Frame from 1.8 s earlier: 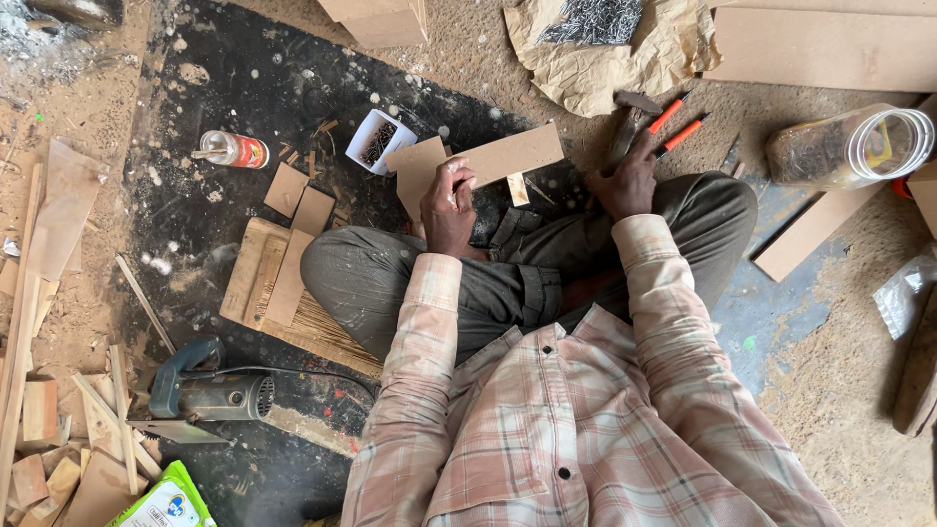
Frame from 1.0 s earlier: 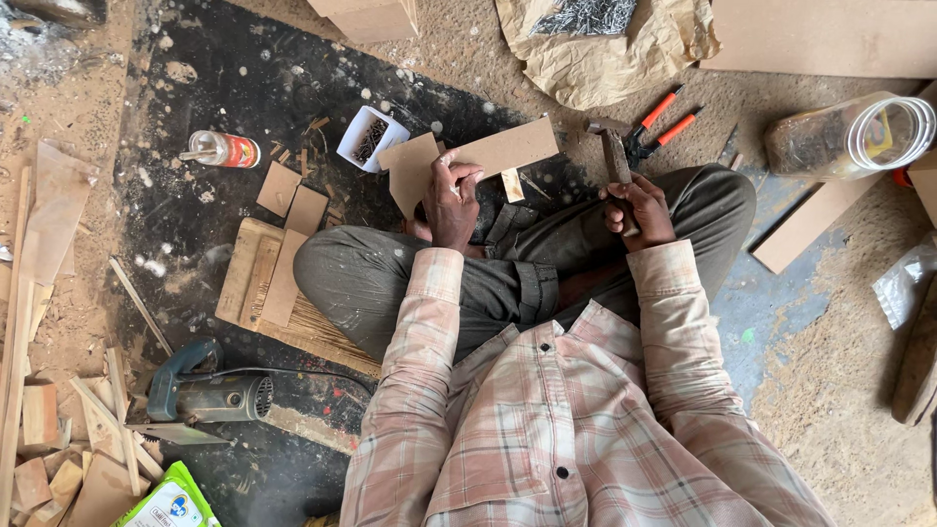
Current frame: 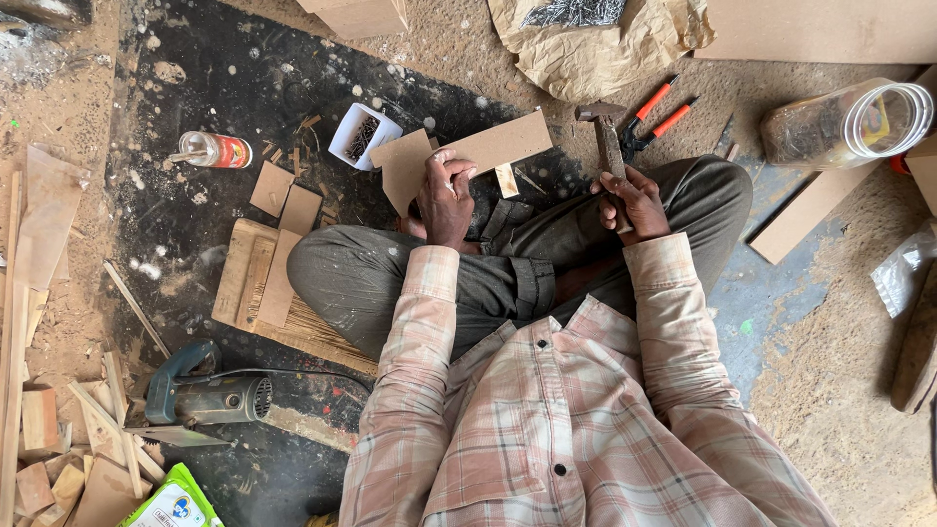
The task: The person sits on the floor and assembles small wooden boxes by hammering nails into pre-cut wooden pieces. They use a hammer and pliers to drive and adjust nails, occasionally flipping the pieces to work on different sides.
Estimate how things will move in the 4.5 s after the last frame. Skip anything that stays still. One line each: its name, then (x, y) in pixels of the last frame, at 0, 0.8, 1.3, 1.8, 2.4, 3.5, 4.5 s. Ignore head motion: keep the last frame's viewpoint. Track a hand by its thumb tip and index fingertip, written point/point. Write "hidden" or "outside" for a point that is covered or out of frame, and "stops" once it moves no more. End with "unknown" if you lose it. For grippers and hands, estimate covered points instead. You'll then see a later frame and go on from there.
hammer with wooden handle: (608, 145) (532, 173) (527, 175) (529, 174) (529, 174) (537, 165) (537, 170)
left hand: (464, 172)/(454, 157) (484, 169)/(472, 158) (492, 168)/(480, 157) (493, 166)/(482, 156) (492, 172)/(479, 149) (498, 169)/(482, 131) (495, 170)/(482, 129)
right hand: (609, 176)/(604, 172) (554, 215)/(561, 168) (560, 215)/(559, 168) (562, 214)/(563, 168) (564, 212)/(564, 168) (565, 206)/(570, 163) (570, 205)/(571, 162)

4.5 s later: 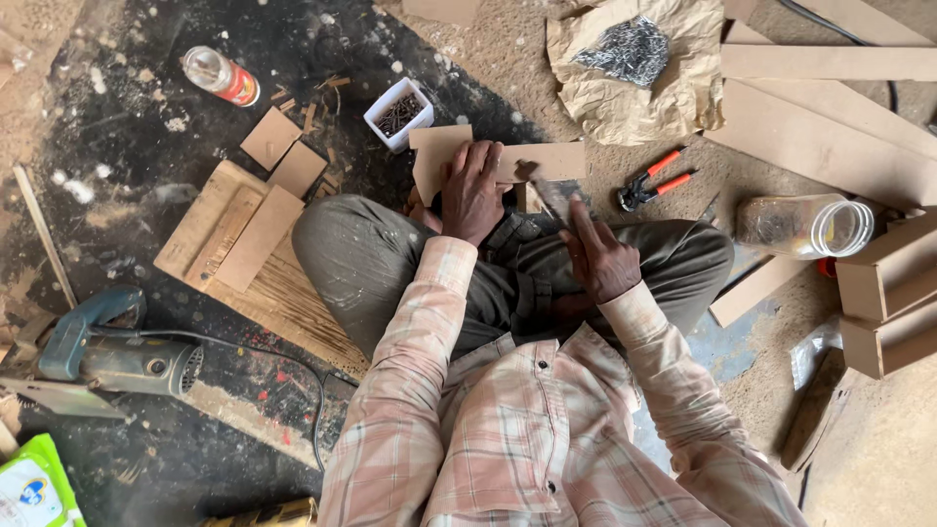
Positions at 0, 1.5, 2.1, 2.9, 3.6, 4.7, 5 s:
hammer with wooden handle: (549, 195) (612, 189) (607, 192) (605, 194) (601, 211) (586, 218) (592, 208)
left hand: (496, 185)/(498, 143) (431, 182)/(413, 171) (458, 201)/(424, 157) (445, 200)/(412, 160) (557, 74)/(566, 61) (558, 63)/(559, 59) (554, 80)/(553, 73)
right hand: (567, 235)/(580, 196) (601, 230)/(616, 207) (598, 229)/(614, 204) (595, 230)/(609, 205) (594, 244)/(591, 226) (581, 251)/(581, 229) (585, 241)/(585, 222)

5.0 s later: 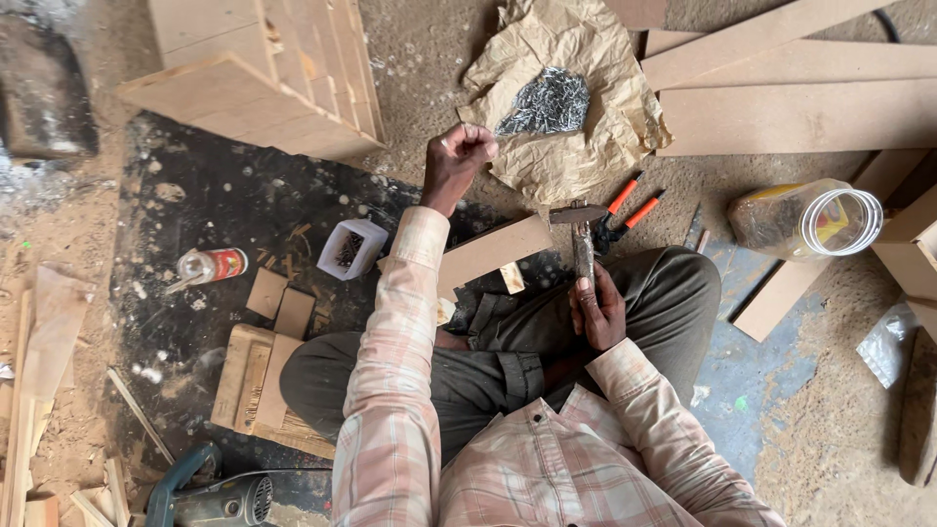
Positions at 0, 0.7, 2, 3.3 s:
hammer with wooden handle: (583, 244) (584, 229) (607, 215) (606, 219)
left hand: (497, 144)/(494, 138) (477, 124)/(490, 117) (437, 269)/(425, 255) (435, 269)/(423, 260)
right hand: (583, 282)/(582, 258) (585, 268)/(583, 247) (608, 258)/(606, 233) (605, 262)/(608, 234)

